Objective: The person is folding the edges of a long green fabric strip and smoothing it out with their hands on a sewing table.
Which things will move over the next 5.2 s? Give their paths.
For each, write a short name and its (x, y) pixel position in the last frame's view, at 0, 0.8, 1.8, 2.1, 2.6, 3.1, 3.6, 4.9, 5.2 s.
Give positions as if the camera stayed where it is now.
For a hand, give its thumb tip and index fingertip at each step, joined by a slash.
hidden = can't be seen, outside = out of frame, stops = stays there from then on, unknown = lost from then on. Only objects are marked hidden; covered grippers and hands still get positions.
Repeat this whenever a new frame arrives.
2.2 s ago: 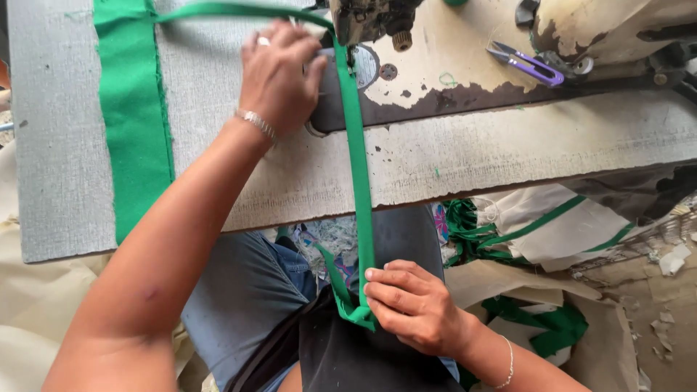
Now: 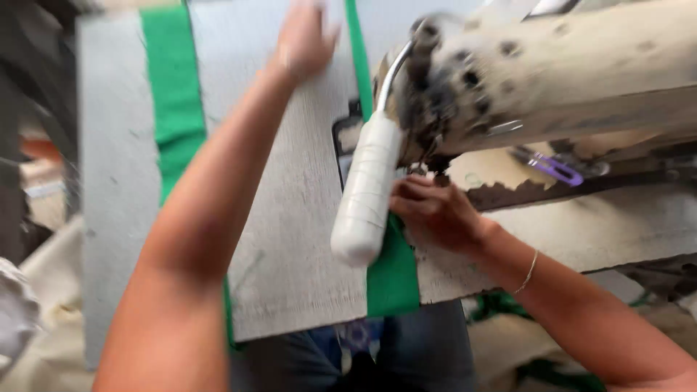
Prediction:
long green fabric strip: (390, 261) (389, 257) (391, 278) (387, 268) (391, 296) (392, 323) (389, 334) (385, 297) (383, 310)
left hand: (338, 24)/(320, 27) (393, 367)/(386, 353) (380, 372)/(388, 387) (405, 378)/(394, 371) outside outside outside outside outside
right hand: (412, 197)/(391, 208) (394, 354)/(394, 344) (408, 391)/(393, 380) (407, 391)/(412, 360) outside outside outside outside outside

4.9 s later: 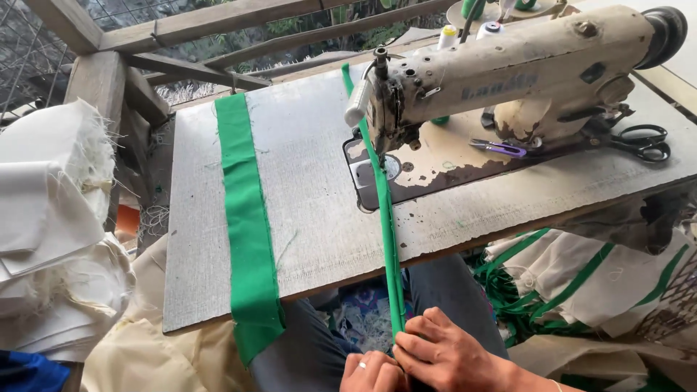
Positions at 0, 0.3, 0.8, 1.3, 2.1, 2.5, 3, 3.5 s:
long green fabric strip: (388, 223) (385, 222) (392, 214) (389, 198) (412, 282) (401, 251) (405, 252) (410, 248)
left hand: (396, 358)/(395, 387) (402, 313)/(410, 314) (422, 326)/(414, 313) (409, 287)/(406, 263) (405, 264)/(408, 237) (407, 299)/(403, 292) (427, 304)/(420, 313) (393, 205)/(389, 184)
right hand: (396, 367)/(395, 349) (414, 365)/(411, 359) (432, 358)/(435, 356) (448, 362)/(463, 358) (444, 358)/(438, 359) (443, 354)/(444, 358) (450, 355)/(446, 358) (455, 355)/(449, 355)

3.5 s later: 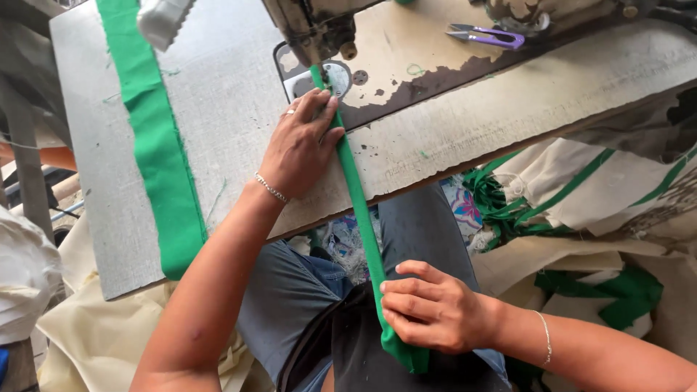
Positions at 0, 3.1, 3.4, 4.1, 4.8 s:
long green fabric strip: (355, 191) (312, 49) (316, 73) (328, 143) (334, 155)
right hand: (393, 322)/(390, 316) (368, 122)/(381, 125) (354, 119)/(345, 126) (380, 242)/(385, 261) (365, 245)/(363, 270)

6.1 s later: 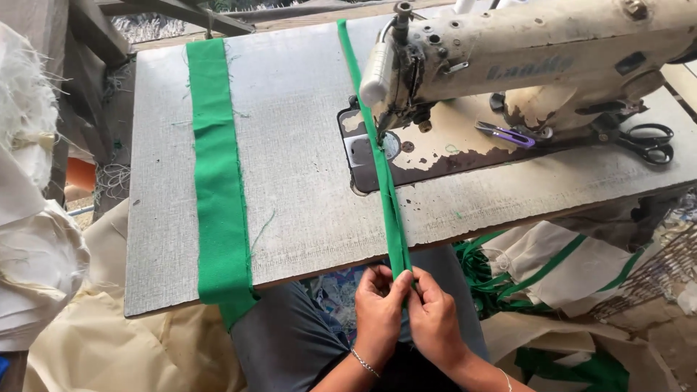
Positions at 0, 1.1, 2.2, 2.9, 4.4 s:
long green fabric strip: (383, 174) (391, 206) (397, 218) (400, 211) (403, 217)
left hand: (404, 276)/(392, 279) (392, 282)/(393, 287) (405, 301)/(404, 297) (408, 305)/(408, 297) (391, 203)/(391, 180)
right hand: (406, 285)/(401, 271) (403, 288)/(398, 296) (409, 298)/(401, 316) (415, 298)/(409, 298) (424, 295)/(422, 298)

